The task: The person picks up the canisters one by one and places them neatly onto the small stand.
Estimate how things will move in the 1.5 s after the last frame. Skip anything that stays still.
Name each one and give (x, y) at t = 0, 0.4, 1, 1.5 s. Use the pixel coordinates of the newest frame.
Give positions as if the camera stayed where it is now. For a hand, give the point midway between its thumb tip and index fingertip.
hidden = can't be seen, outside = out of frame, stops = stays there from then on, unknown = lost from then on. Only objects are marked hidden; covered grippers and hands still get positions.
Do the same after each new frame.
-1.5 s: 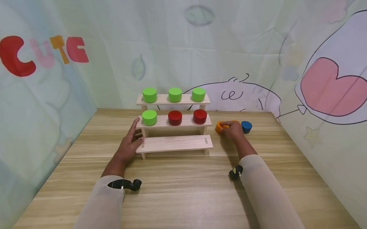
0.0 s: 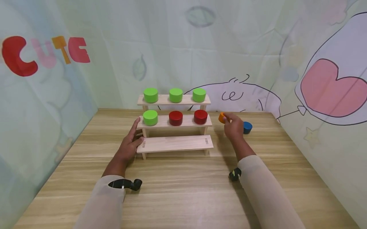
orange round canister: (224, 118) (230, 110) (228, 103) (211, 101)
right hand: (217, 115) (222, 109) (219, 102) (202, 102)

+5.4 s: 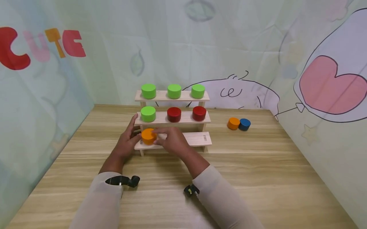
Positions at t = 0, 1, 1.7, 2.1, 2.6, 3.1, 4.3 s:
right hand: (147, 137) (164, 121) (196, 104) (209, 103) (218, 110) (222, 118) (225, 123)

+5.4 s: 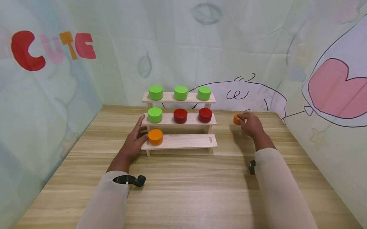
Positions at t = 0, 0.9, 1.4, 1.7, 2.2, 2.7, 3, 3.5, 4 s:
orange round canister: (239, 120) (232, 118) (225, 116) (215, 118) (196, 127) (185, 130) (182, 131) (183, 135) (182, 137)
right hand: (230, 117) (223, 116) (218, 115) (209, 117) (189, 126) (177, 129) (175, 130) (175, 134) (175, 136)

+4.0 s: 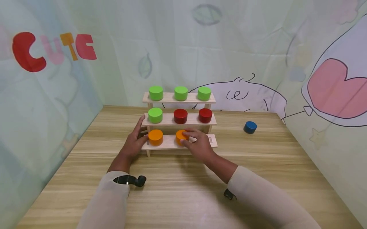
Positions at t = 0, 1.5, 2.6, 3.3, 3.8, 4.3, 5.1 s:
right hand: (175, 136) (183, 137) (216, 132) (233, 123) (239, 121) (243, 122) (242, 126)

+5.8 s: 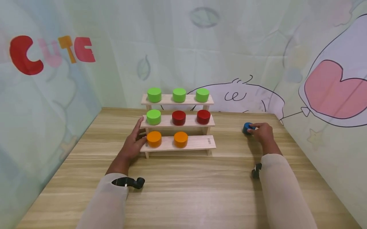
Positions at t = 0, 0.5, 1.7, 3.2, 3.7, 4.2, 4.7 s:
blue round canister: (249, 128) (252, 123) (231, 128) (210, 132) (209, 133) (206, 137) (206, 138)
right hand: (241, 127) (244, 121) (227, 127) (205, 130) (203, 132) (199, 136) (200, 136)

